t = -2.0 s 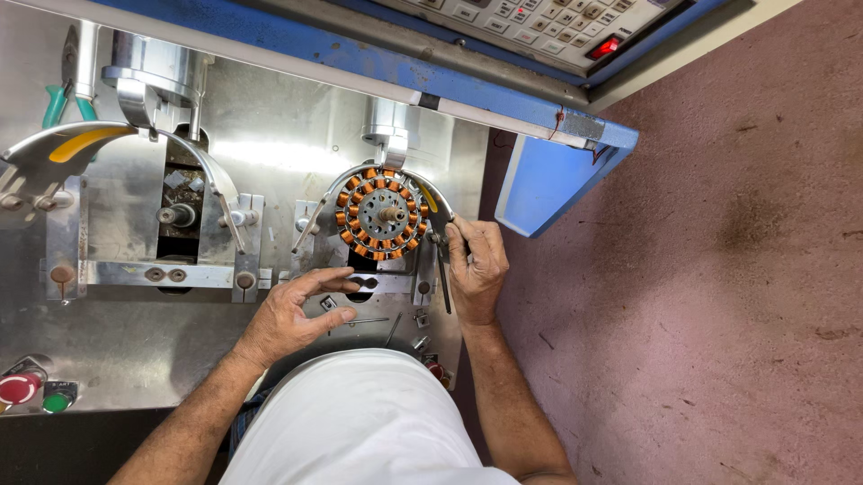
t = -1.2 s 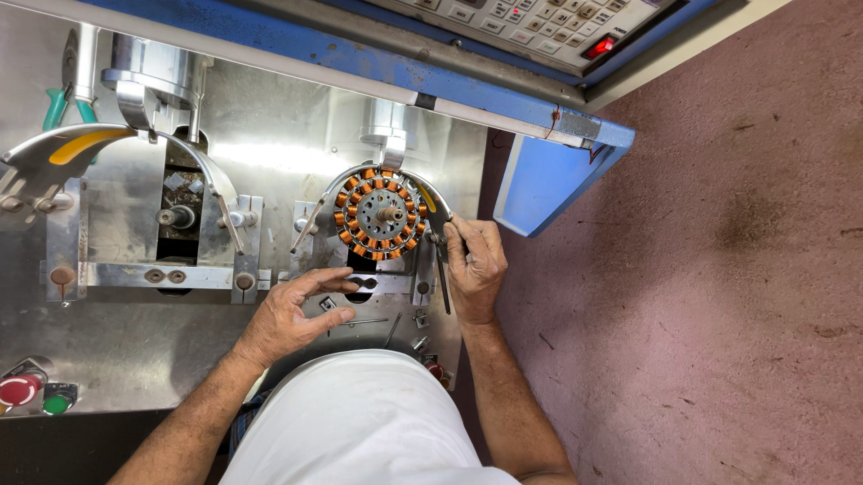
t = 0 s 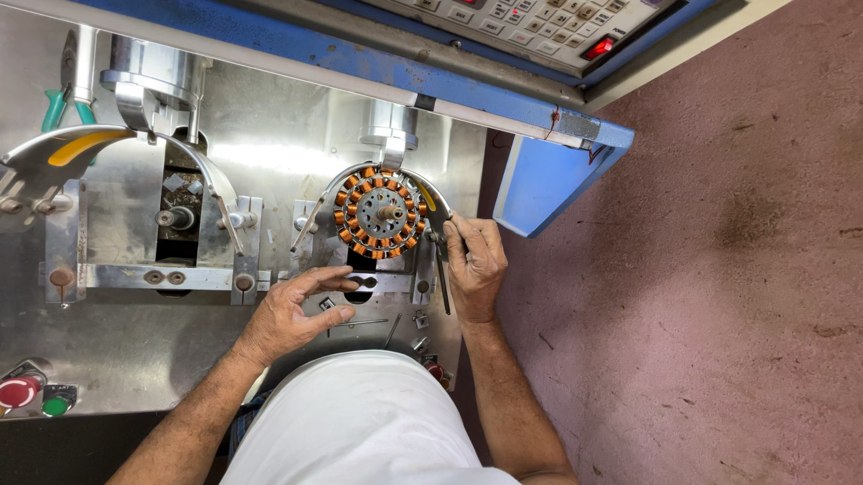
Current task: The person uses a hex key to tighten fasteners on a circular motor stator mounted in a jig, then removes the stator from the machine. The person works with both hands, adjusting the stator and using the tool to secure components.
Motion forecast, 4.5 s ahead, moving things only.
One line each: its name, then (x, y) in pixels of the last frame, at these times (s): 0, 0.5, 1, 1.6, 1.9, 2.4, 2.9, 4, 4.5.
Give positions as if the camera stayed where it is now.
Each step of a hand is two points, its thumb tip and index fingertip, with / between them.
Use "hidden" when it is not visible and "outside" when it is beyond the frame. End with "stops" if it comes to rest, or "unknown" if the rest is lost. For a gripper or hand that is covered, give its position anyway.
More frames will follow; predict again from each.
left hand: (353, 315)/(350, 271) (351, 315)/(350, 271) (352, 314)/(349, 272) (351, 314)/(349, 271) (353, 314)/(350, 271) (352, 315)/(350, 273) (351, 316)/(350, 273) (347, 289)/(337, 253) (347, 310)/(350, 266)

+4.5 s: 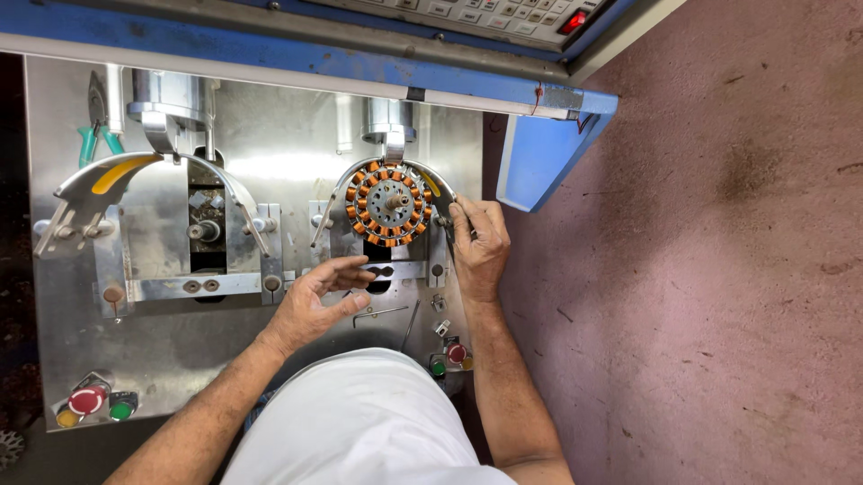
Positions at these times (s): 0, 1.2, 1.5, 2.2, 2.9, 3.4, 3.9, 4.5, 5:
left hand: (366, 302)/(366, 261) (373, 300)/(351, 250) (368, 291)/(339, 244) (370, 293)/(340, 243) (371, 293)/(341, 240) (368, 294)/(338, 243) (385, 290)/(341, 227) (427, 240)/(352, 185) (425, 242)/(353, 185)
right hand: (452, 208)/(457, 195) (454, 213)/(457, 198) (454, 215)/(456, 201) (454, 214)/(455, 198) (455, 215)/(455, 199) (483, 263)/(486, 256) (467, 288)/(487, 265) (389, 117)/(392, 127) (390, 122)/(390, 128)

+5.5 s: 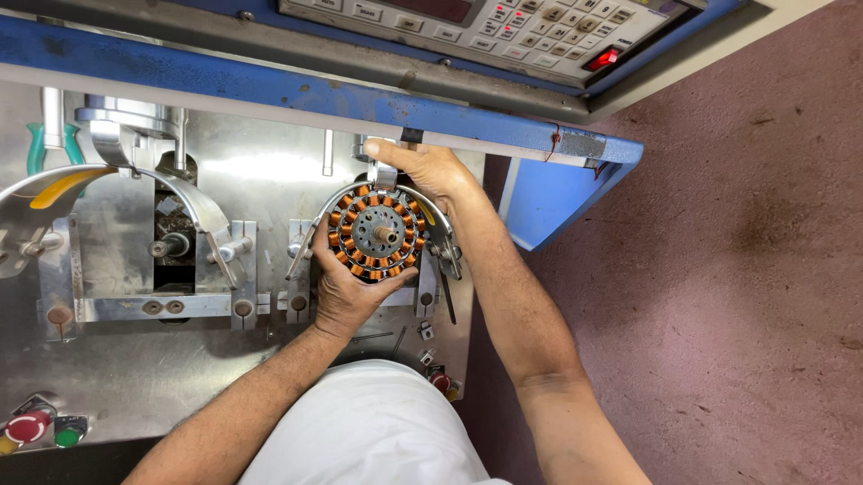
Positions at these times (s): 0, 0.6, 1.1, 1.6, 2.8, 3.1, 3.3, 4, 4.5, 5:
left hand: (413, 276)/(335, 215) (375, 310)/(318, 242) (371, 321)/(327, 254) (367, 324)/(329, 257) (368, 319)/(331, 257) (369, 318)/(334, 257) (370, 318)/(335, 257) (371, 319)/(330, 258) (372, 319)/(331, 258) (373, 316)/(322, 250)
right hand: (371, 147)/(375, 149) (450, 306)/(451, 294) (425, 390)/(434, 367) (420, 396)/(440, 352) (430, 394)/(432, 358) (431, 392)/(429, 359) (430, 393)/(429, 360) (438, 397)/(430, 362) (436, 393)/(433, 372) (460, 316)/(461, 304)

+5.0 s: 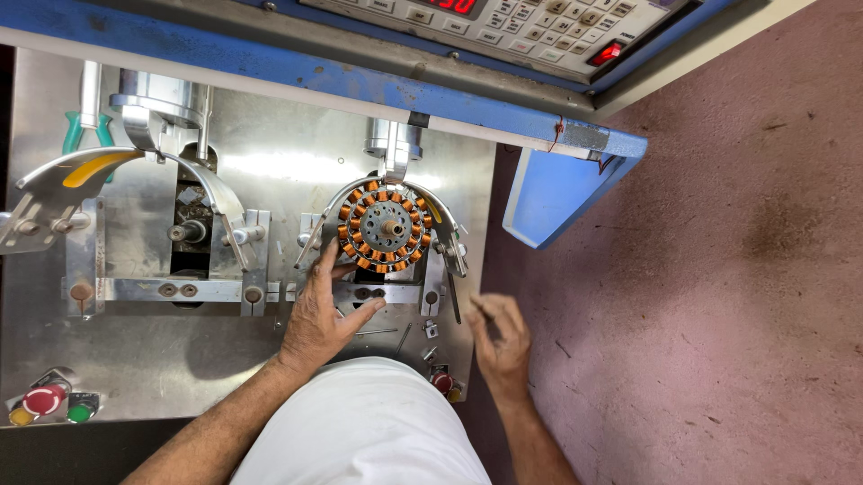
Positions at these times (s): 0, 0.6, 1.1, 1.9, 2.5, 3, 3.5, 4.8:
large steel hex key: (453, 291) (453, 291) (453, 291) (453, 291) (453, 291) (453, 291) (453, 291) (452, 265)
left hand: (380, 307)/(332, 240) (395, 287)/(330, 218) (389, 288)/(330, 216) (382, 300)/(328, 227) (377, 309)/(339, 238) (376, 310)/(338, 239) (376, 310)/(337, 240) (344, 318)/(341, 292)
right hand: (466, 311)/(468, 300) (381, 137)/(378, 140) (382, 136)/(383, 136) (468, 198)/(490, 168) (434, 388)/(448, 365) (429, 392)/(437, 351) (443, 390)/(438, 353) (458, 282)/(465, 272)

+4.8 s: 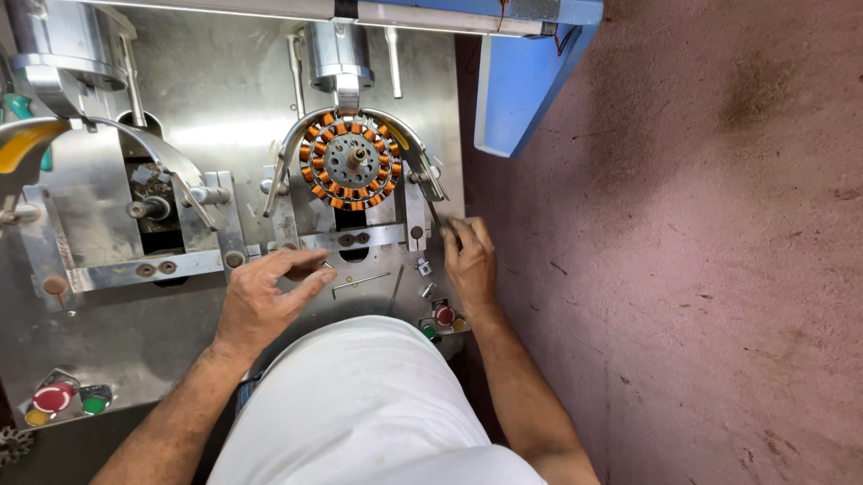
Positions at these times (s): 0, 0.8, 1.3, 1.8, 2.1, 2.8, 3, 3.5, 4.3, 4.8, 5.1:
large steel hex key: (436, 217) (422, 287) (322, 250) (308, 255) (309, 255) (316, 212) (325, 207) (326, 215) (322, 242) (321, 253) (327, 247)
left hand: (331, 278)/(324, 253) (327, 124)/(319, 141) (318, 117)/(323, 139) (317, 118)/(326, 127) (322, 123)/(333, 120) (320, 118)/(334, 123) (321, 117)/(335, 124) (319, 123)/(335, 129) stops
right hand: (444, 233)/(449, 221) (415, 288)/(424, 262) (320, 241)/(326, 213) (308, 245)/(314, 216) (308, 240)/(311, 218) (317, 218)/(304, 202) (319, 215)/(310, 189) (320, 223)/(308, 209) (323, 225)/(310, 220) (326, 220)/(308, 217) (326, 211)/(305, 212)

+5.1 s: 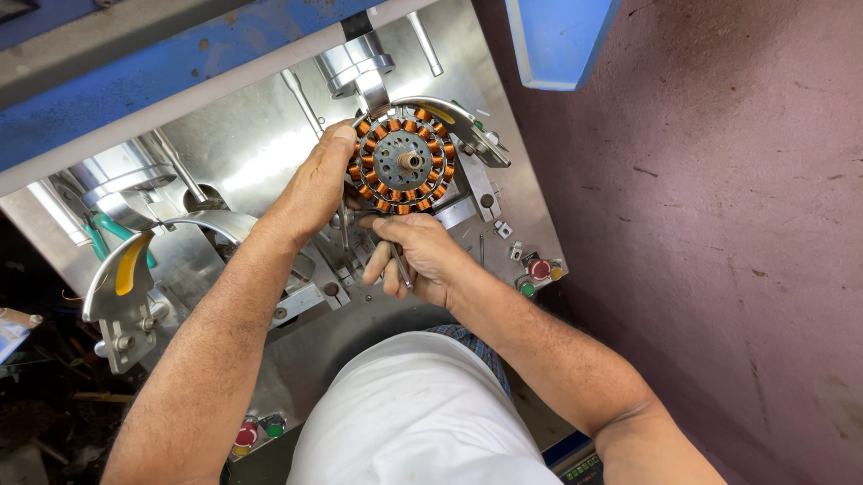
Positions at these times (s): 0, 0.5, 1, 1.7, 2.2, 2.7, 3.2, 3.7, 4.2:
large steel hex key: (398, 259) (378, 223) (382, 245) (390, 243) (394, 219) (387, 223) (385, 220) (381, 218) (370, 211)
right hand: (382, 220)/(363, 226) (378, 228)/(356, 223) (377, 234)/(361, 214) (386, 245)/(370, 237) (359, 223)/(358, 236) (353, 227)/(349, 216) (353, 225)/(347, 211) (350, 223)/(343, 212) (350, 210)/(353, 219)

